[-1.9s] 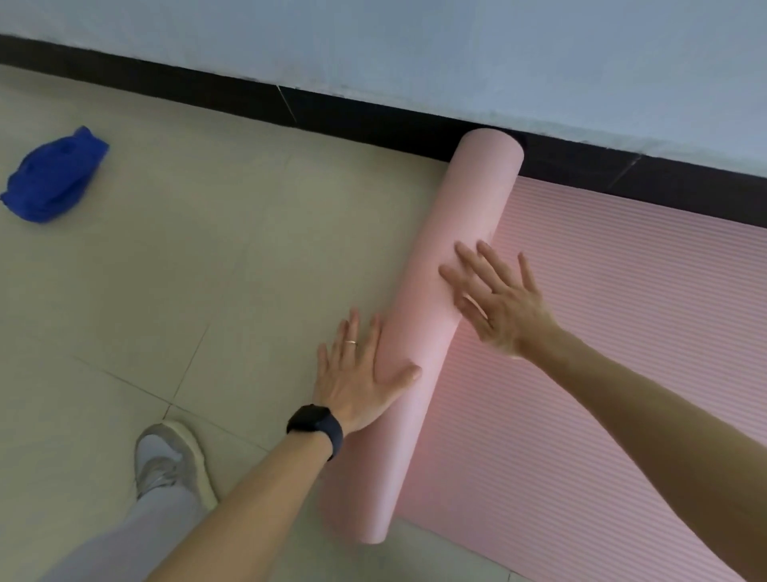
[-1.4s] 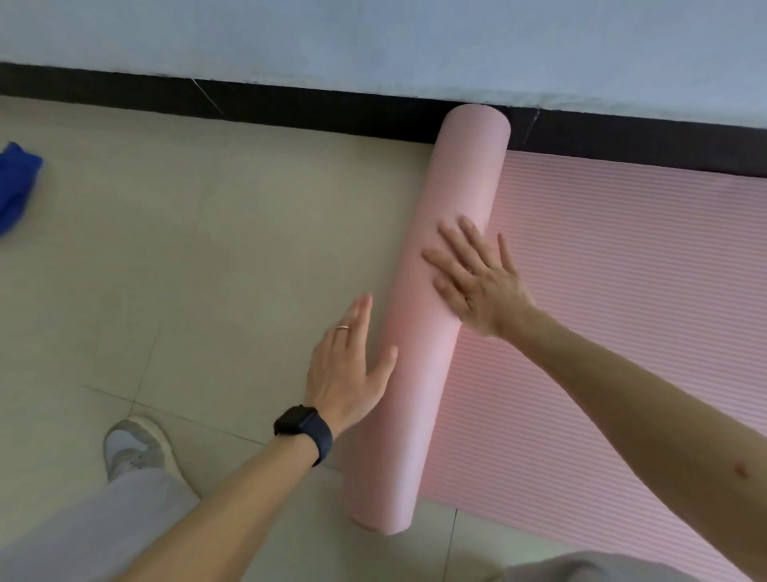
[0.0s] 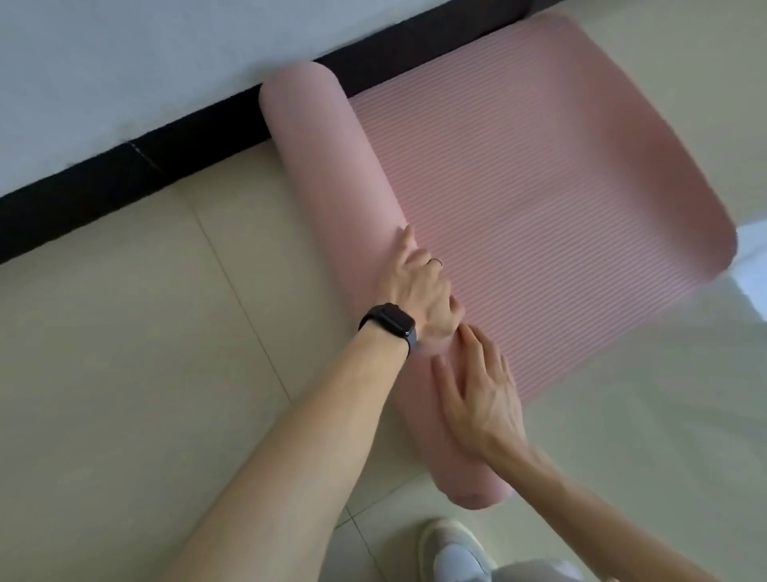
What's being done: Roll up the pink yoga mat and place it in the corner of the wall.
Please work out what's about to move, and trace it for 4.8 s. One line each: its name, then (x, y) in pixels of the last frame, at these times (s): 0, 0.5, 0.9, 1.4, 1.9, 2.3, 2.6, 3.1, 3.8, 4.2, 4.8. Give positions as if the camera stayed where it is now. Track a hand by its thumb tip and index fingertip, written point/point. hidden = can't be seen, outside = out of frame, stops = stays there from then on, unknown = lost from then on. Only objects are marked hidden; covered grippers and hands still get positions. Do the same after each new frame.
pink yoga mat: (386, 276) (426, 240) (456, 229) (473, 229) (491, 229) (541, 200) (576, 180) (625, 152) (642, 143) (629, 155) (504, 264)
left hand: (453, 296)/(425, 291) (514, 281)/(511, 273) (504, 296)/(503, 271) (521, 287)/(529, 257) (549, 312)/(543, 281) (546, 262)/(563, 225) (580, 233)/(601, 187) (635, 185)/(647, 146) (673, 162)/(681, 128) (616, 202)/(624, 160) (536, 245)/(428, 205)
right hand: (440, 356)/(461, 322) (462, 404)/(513, 334) (478, 398)/(540, 342) (579, 373)/(621, 376) (537, 363)/(624, 352) (573, 341)/(629, 279) (567, 307)/(632, 255) (671, 229)/(698, 197) (688, 215)/(713, 200) (606, 279)/(667, 247) (508, 407)/(551, 362)

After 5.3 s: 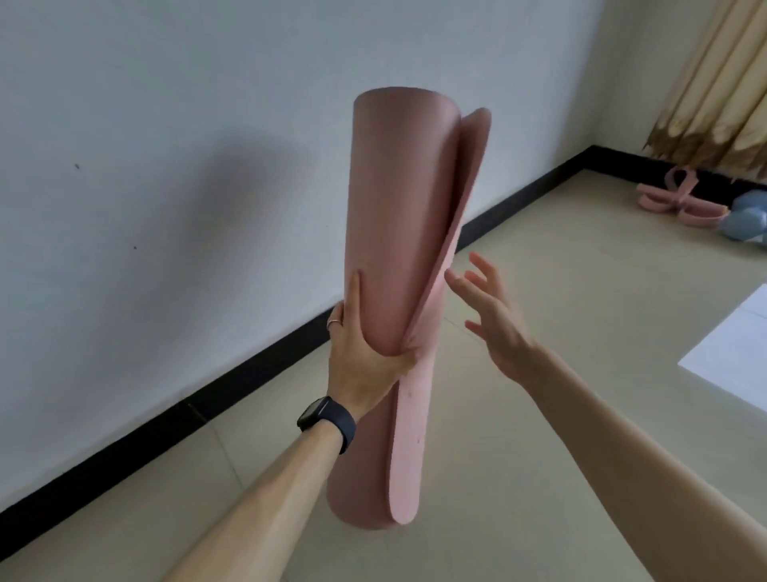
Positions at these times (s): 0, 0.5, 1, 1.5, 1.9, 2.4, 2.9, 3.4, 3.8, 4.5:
pink yoga mat: (395, 312) (345, 334) (298, 245) (309, 264) (305, 206) (250, 118) hidden hidden outside outside
left hand: (425, 350)/(358, 271) (336, 272)/(302, 261) (284, 184)/(221, 141) (274, 116)/(254, 90) (291, 133)/(255, 90) (209, 149)/(195, 105) unknown
right hand: (446, 270)/(465, 250) (351, 320)/(416, 224) (303, 268)/(387, 138) (299, 72)/(338, 109) (331, 138)/(360, 94) (289, 122)/(361, 109) unknown

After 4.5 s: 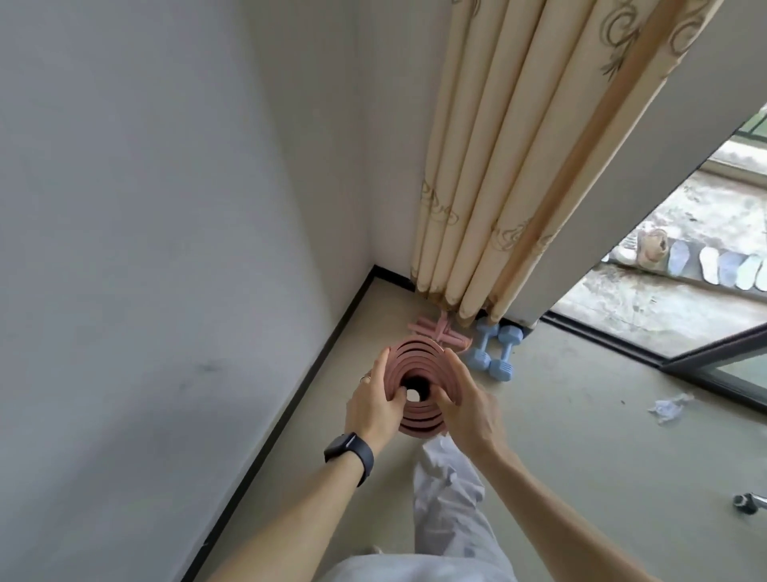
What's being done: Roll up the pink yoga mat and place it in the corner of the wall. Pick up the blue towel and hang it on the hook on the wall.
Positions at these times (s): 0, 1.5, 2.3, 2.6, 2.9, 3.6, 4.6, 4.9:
pink yoga mat: (419, 386) (380, 213) (390, 217) (390, 217) (390, 217) hidden hidden hidden
left hand: (404, 383)/(385, 344) (377, 221)/(371, 209) (377, 192)/(367, 185) (359, 179)/(340, 165) (338, 240)/(298, 231) unknown
right hand: (434, 386)/(445, 344) (389, 212)/(401, 201) (412, 164)/(406, 161) (414, 148)/(402, 148) (387, 197)/(365, 193) unknown

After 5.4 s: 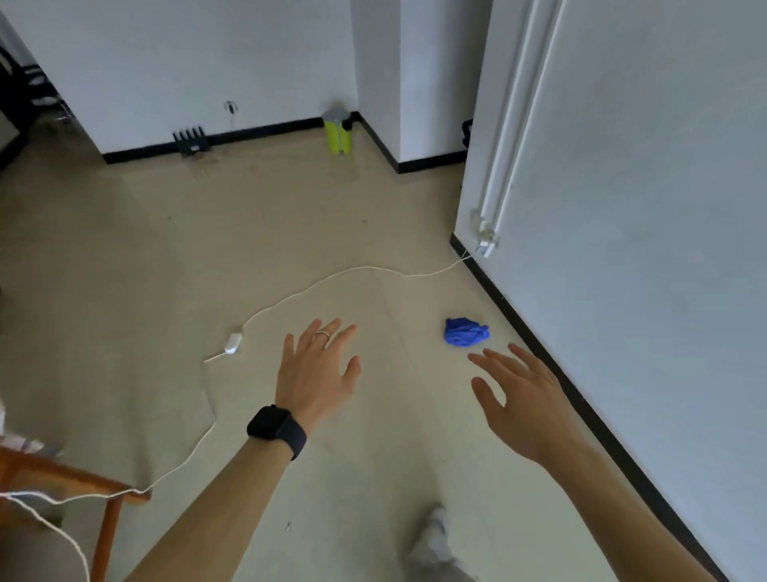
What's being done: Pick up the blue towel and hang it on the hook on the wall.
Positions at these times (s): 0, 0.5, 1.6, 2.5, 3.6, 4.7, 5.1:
blue towel: (465, 332) (465, 332) (465, 332) (462, 320) (517, 181) (509, 229) (493, 355)
left hand: (354, 355)/(352, 321) (388, 238)/(390, 224) (436, 278)/(440, 277) (428, 318)/(438, 315) (539, 143)/(544, 146) (590, 156)/(589, 167) (630, 293)/(627, 321)
right hand: (478, 382)/(472, 356) (453, 248)/(452, 241) (458, 295)/(463, 298) (458, 329)/(462, 330) (536, 182)/(549, 179) (536, 202)/(580, 200) (565, 423)/(580, 414)

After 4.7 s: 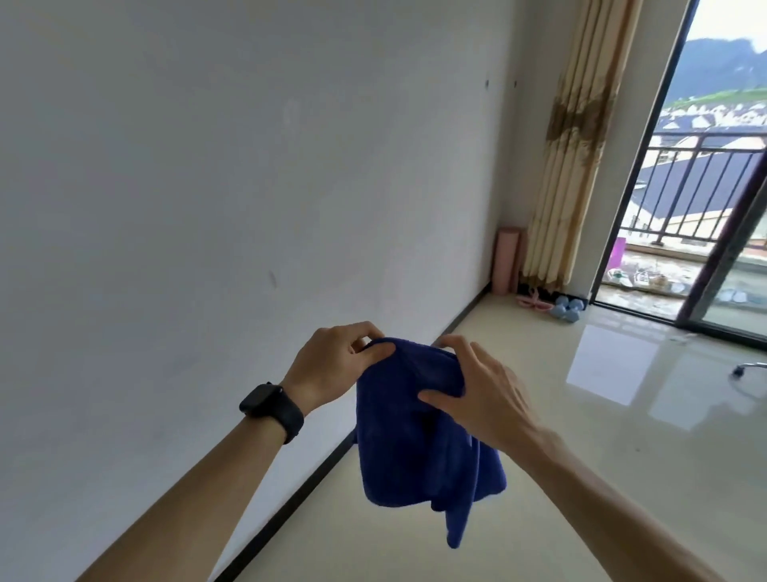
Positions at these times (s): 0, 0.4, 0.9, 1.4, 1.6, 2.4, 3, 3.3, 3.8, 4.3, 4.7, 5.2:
blue towel: (422, 430) (541, 407) (569, 323) (612, 275) (629, 261) (618, 214) (570, 189) (540, 180) (509, 162) (500, 152) (494, 147) (487, 129)
left hand: (390, 343)/(387, 350) (515, 316)/(503, 329) (555, 269)/(545, 280) (598, 239)/(589, 248) (613, 232)/(603, 241) (564, 209)/(562, 209) (532, 191)/(528, 192) (507, 173)/(503, 174) (507, 139)/(501, 139) (495, 122)/(494, 122) (493, 117)/(491, 118) (488, 86)/(486, 86)
right hand: (424, 389)/(439, 347) (578, 341)/(571, 336) (597, 292)/(592, 292) (642, 253)/(637, 253) (656, 236)/(651, 236) (628, 199)/(624, 199) (567, 172)/(565, 173) (535, 161)/(533, 162) (509, 137)/(508, 137) (501, 125)/(501, 123) (500, 118)/(496, 119) (493, 89)/(491, 90)

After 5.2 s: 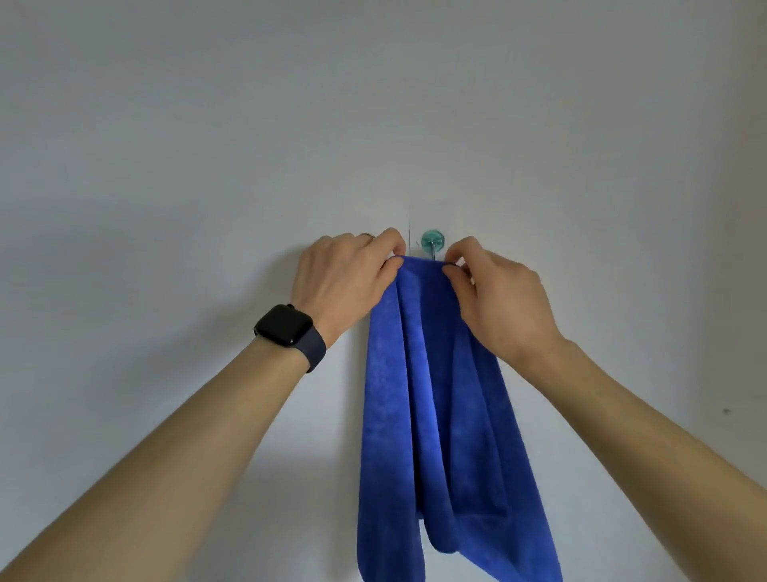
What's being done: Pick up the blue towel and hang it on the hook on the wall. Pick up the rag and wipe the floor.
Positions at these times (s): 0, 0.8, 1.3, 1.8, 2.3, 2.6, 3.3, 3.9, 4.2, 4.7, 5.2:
blue towel: (443, 426) (430, 429) (428, 408) (428, 408) hidden hidden hidden hidden hidden hidden hidden
left hand: (394, 253)/(390, 251) (426, 450)/(416, 390) outside unknown
right hand: (453, 263)/(454, 264) (455, 459)/(448, 409) outside outside unknown

